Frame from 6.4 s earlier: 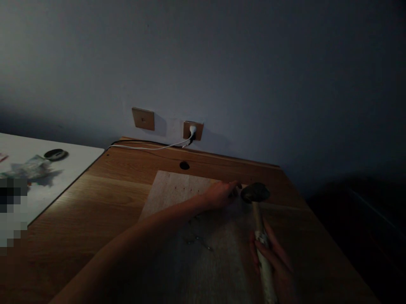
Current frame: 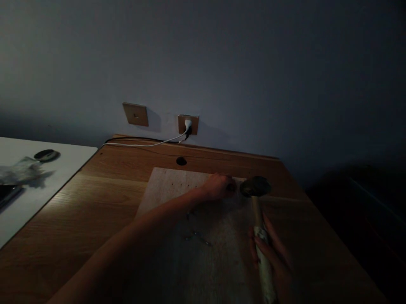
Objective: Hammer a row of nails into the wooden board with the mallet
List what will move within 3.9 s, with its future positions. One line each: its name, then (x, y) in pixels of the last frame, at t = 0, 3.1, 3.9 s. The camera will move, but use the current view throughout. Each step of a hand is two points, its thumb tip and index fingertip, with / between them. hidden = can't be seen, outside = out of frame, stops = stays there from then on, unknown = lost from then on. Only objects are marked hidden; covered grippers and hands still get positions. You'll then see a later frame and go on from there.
mallet with dark head and pale handle: (259, 225) (256, 234) (256, 234)

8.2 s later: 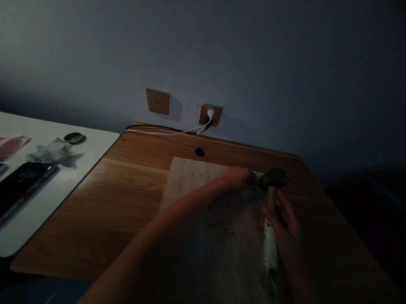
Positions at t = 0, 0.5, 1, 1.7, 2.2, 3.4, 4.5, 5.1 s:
small metal nail: hidden hidden hidden hidden hidden (219, 205) (219, 205) (225, 190)
left hand: (252, 186)/(253, 184) (251, 187)/(253, 182) (251, 187)/(253, 184) (236, 191)/(239, 186) (227, 195)/(229, 194) (241, 181)/(251, 175) (238, 182)/(251, 172) (217, 193)/(228, 201)
right hand: (260, 204)/(275, 190) (266, 203)/(283, 189) (261, 205)/(279, 190) (262, 204)/(272, 189) (269, 204)/(278, 191) (263, 203)/(258, 200) (256, 206)/(256, 191) (262, 204)/(262, 192)

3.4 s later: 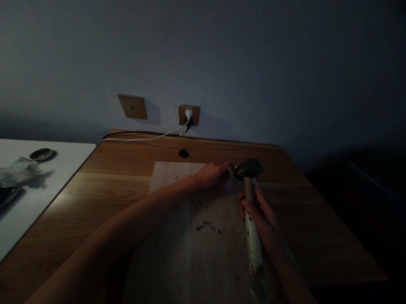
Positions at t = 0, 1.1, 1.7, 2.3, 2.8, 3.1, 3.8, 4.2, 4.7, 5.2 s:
mallet with dark head and pale handle: (251, 209) (247, 210) (252, 211) (249, 211) (249, 209) (245, 209) (238, 210) stops
small metal nail: (204, 205) (204, 205) (208, 190) (211, 177) (222, 174) stops
left hand: (225, 178)/(234, 171) (223, 179)/(234, 168) (201, 194)/(211, 200) (202, 190)/(205, 190) (217, 177)/(223, 178) (217, 178)/(223, 178) (215, 180)/(225, 168) stops
right hand: (244, 198)/(241, 195) (238, 201)/(239, 186) (243, 199)/(245, 186) (241, 199)/(242, 188) (241, 200)/(242, 188) (238, 201)/(238, 188) (231, 204)/(233, 184) (230, 205)/(234, 184) (230, 205)/(234, 184) (229, 204)/(230, 188)

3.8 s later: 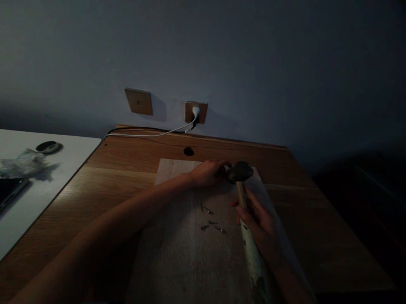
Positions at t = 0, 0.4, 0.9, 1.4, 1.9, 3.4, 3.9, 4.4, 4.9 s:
mallet with dark head and pale handle: (244, 211) (243, 211) (243, 211) (243, 211) (288, 221) (259, 226) stops
small metal nail: (207, 210) (207, 210) (207, 210) (207, 210) (207, 210) hidden (215, 169) (219, 171) (217, 172)
left hand: (220, 180)/(231, 168) (221, 180)/(231, 168) (221, 180)/(231, 170) (220, 179)/(231, 169) (222, 179)/(230, 170) (204, 204)/(214, 203) (205, 178)/(208, 180) (210, 177)/(217, 177) (211, 179)/(217, 177)
right hand: (238, 205)/(240, 185) (237, 206)/(240, 185) (237, 206)/(240, 185) (236, 205)/(236, 188) (277, 208)/(263, 201) (249, 227)/(251, 217) stops

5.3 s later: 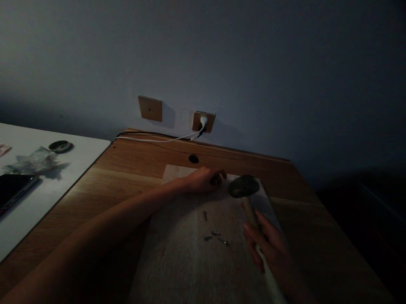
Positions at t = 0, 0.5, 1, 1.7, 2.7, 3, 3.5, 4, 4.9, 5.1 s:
mallet with dark head and pale handle: (253, 225) (242, 218) (242, 217) (246, 234) (246, 234) (247, 235) (247, 235) (246, 229) (240, 223) (251, 230)
small metal nail: (223, 179) (221, 177) (222, 178) hidden hidden hidden hidden hidden hidden (211, 184)
small metal nail: (206, 216) (206, 216) (206, 216) hidden (214, 176) (214, 177) (215, 181) (212, 177) (204, 182) (202, 183)
left hand: (215, 187)/(226, 179) (215, 187)/(225, 176) (216, 187)/(225, 178) (214, 195)/(224, 182) (205, 182)/(208, 185) (205, 183)/(207, 186) (208, 184)/(215, 187) (206, 186)/(215, 178) (208, 190)/(212, 182) (217, 225)/(216, 217)
right hand: (241, 220)/(238, 211) (230, 211)/(227, 206) (231, 211)/(228, 205) (238, 231)/(236, 220) (239, 230)/(235, 220) (239, 231)/(236, 220) (239, 230)/(239, 219) (235, 224)/(232, 216) (230, 218)/(228, 212) (242, 226)/(240, 220)

